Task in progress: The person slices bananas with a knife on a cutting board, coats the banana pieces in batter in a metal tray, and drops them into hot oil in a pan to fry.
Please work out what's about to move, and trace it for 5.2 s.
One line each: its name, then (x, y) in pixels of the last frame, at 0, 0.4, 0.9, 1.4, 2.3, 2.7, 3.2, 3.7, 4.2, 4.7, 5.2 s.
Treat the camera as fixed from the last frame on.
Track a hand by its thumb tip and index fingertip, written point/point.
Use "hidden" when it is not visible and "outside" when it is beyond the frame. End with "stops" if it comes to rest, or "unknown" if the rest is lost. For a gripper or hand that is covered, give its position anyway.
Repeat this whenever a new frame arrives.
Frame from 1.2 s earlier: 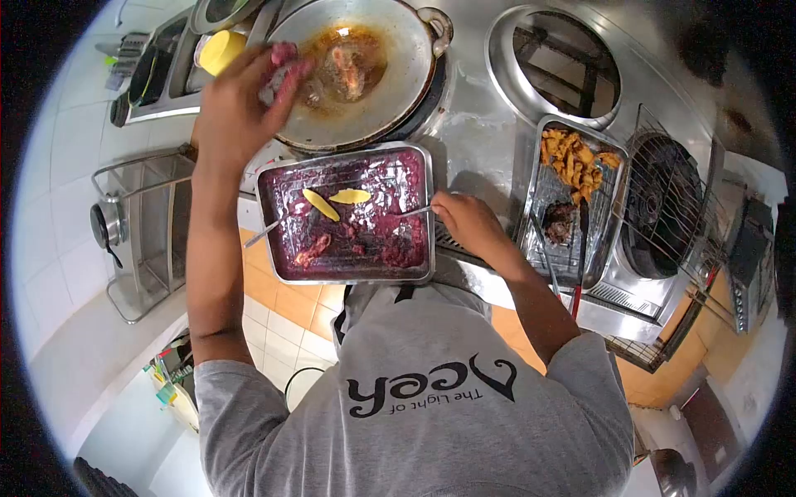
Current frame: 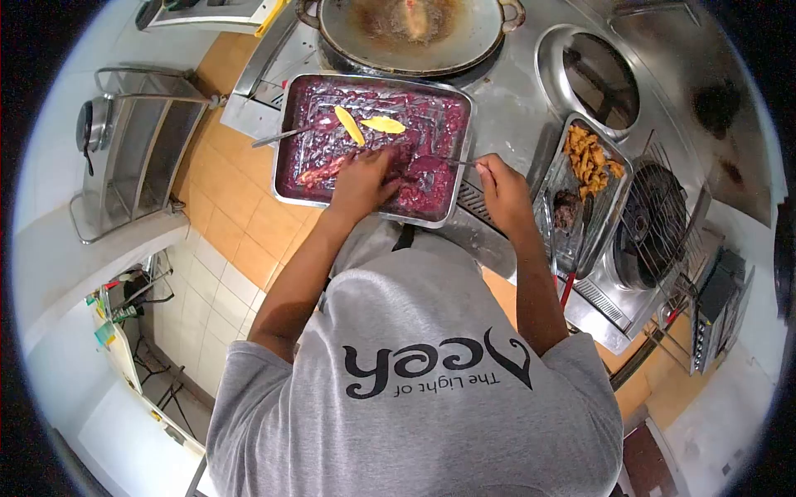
banana slice coated in purple batter: (322, 173) (333, 166) (327, 170) (323, 155) (340, 170) (358, 158) (359, 147) (364, 139) (368, 134) (365, 149) (355, 160)
long metal spoon: (450, 162) (450, 161) (450, 160) (449, 160) (453, 177) (434, 195) (425, 129) (409, 115) (419, 122) (441, 154) (445, 161)
left hand: (402, 179)/(393, 150) (337, 174)/(333, 156) (311, 178)/(315, 156) (302, 162)/(298, 135) (334, 177)/(341, 158) (341, 146)/(364, 145) (344, 115)/(387, 115) (340, 109)/(385, 103) (349, 108)/(397, 104) (346, 113)/(367, 117) (345, 120)/(362, 130)

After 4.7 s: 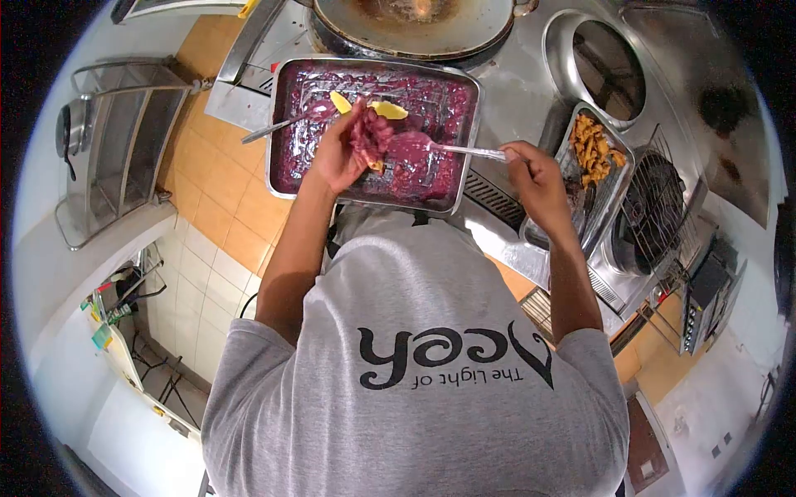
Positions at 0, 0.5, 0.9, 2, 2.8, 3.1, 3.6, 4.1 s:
banana slice coated in purple batter: (368, 140) (359, 152) (359, 150) (342, 116) (303, 139) (313, 147) (325, 118) (326, 98)
long metal spoon: (453, 148) (454, 152) (455, 142) (458, 135) (445, 142) (442, 141) (407, 125) (375, 142)
left hand: (348, 102)/(371, 106) (347, 110)/(365, 120) (343, 116)/(360, 119) (351, 116)/(346, 95) (303, 120)/(314, 104) (323, 155)/(323, 91) (288, 101)/(326, 78) (302, 95)/(330, 62)
right hand: (507, 156)/(499, 156) (498, 161)/(490, 160) (499, 153)/(492, 154) (500, 150)/(489, 151) (489, 158)/(480, 157) (482, 161)/(472, 159) (459, 162)/(450, 143) (433, 182)/(415, 165)

